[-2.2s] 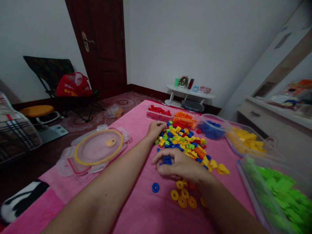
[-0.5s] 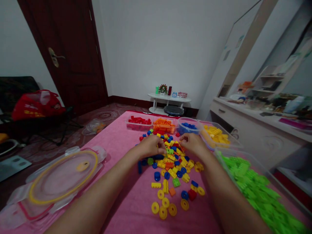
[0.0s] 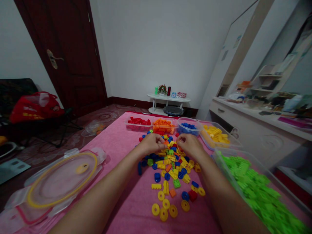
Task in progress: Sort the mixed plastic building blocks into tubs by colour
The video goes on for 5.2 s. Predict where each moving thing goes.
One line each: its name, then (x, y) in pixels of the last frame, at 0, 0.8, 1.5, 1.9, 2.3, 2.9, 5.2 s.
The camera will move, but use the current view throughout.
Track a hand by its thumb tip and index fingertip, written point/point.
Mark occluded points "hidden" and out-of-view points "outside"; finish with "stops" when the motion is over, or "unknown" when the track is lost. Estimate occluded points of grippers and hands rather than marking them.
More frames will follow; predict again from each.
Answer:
handful of orange blocks: hidden (155, 139) (158, 144) (152, 118) (152, 114) hidden hidden
left hand: (166, 149)/(164, 147) (159, 133)/(160, 134) (160, 134)/(163, 136) (151, 111)/(154, 110) (147, 106)/(153, 108) unknown
right hand: (179, 143)/(177, 143) (177, 156)/(176, 156) (179, 129)/(174, 125) (203, 117)/(202, 113) (206, 117)/(205, 112) (201, 118)/(199, 114) (189, 170)/(180, 160)

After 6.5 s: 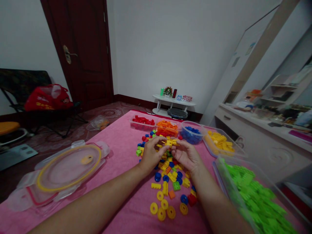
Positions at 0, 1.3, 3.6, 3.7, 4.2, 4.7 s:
left hand: (168, 146)/(168, 141) (166, 146)/(167, 139) (168, 155)/(173, 148) (168, 155)/(174, 149) (161, 144)/(166, 141) (159, 143)/(162, 142)
right hand: (176, 142)/(173, 139) (170, 141)/(170, 143) (229, 117)/(231, 113) (235, 112)/(239, 108) (186, 139)/(184, 137) (193, 175)/(191, 168)

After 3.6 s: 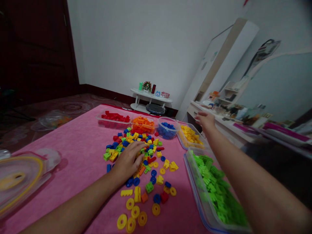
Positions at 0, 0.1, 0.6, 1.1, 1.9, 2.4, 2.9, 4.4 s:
handful of yellow blocks: hidden hidden hidden hidden hidden (167, 138) (157, 137) (155, 141)
left hand: (142, 154)/(148, 146) (142, 155)/(148, 148) (134, 143)/(140, 139) (132, 142)/(136, 141) (165, 188)/(157, 182) unknown
right hand: (198, 113)/(200, 110) (203, 109)/(205, 105) (160, 136)/(158, 134) (167, 171)/(165, 164) (172, 147)/(169, 146) (168, 140)/(165, 137) (157, 139)/(154, 133) (146, 143)/(147, 144)

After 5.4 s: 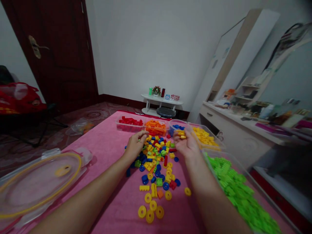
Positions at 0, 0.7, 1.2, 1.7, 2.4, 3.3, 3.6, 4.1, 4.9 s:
left hand: (148, 135)/(150, 132) (151, 141)/(155, 138) (167, 166)/(173, 166) (175, 189)/(174, 189) (159, 172)/(162, 164) (145, 143)/(146, 137) (155, 144)/(156, 140) (142, 167)/(144, 163) (147, 144)/(146, 143)
right hand: (183, 127)/(179, 129) (192, 121)/(188, 121) (179, 157)/(178, 154) (176, 153)/(176, 149) (166, 145)/(163, 142) (164, 136)/(163, 137) (157, 138)/(156, 140) (151, 166)/(147, 161) (156, 147)/(154, 144)

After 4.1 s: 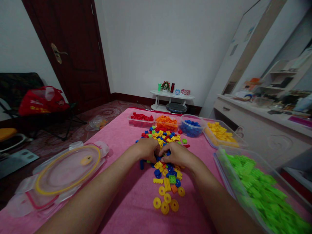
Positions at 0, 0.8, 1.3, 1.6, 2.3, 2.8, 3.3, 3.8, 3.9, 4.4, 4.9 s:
handful of blue blocks: hidden hidden (166, 135) (173, 142) (192, 122) hidden hidden hidden hidden hidden hidden
left hand: (155, 161)/(156, 158) (159, 140)/(158, 139) (161, 134)/(162, 130) (169, 139)/(172, 134) (163, 129)/(166, 131) (165, 146)/(168, 145) (172, 167)/(174, 163) (161, 163)/(165, 163) (159, 158)/(162, 157) (160, 149)/(164, 148) (157, 174)/(161, 168)
right hand: (164, 161)/(159, 157) (168, 143)/(166, 140) (169, 133)/(167, 136) (174, 130)/(167, 134) (209, 100)/(195, 106) (181, 129)/(182, 129) (178, 151)/(175, 148) (177, 163)/(172, 160) (179, 172)/(173, 168) (179, 171)/(177, 167) (168, 170)/(166, 164)

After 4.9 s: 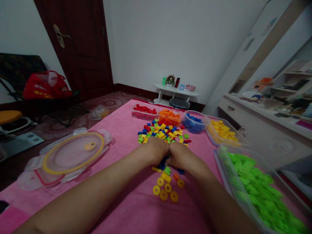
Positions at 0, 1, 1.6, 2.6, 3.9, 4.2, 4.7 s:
handful of blue blocks: hidden (161, 165) (175, 148) (173, 145) (192, 117) hidden hidden
left hand: (158, 165)/(162, 159) (155, 139)/(149, 140) (146, 154)/(143, 152) (168, 129)/(170, 122) (166, 125)/(168, 123) (181, 163)/(190, 162) (185, 174)/(187, 169)
right hand: (168, 162)/(166, 156) (161, 171)/(164, 165) (165, 155)/(165, 155) (178, 128)/(170, 132) (205, 105)/(198, 109) (187, 119)/(187, 120) (179, 123)/(179, 125)

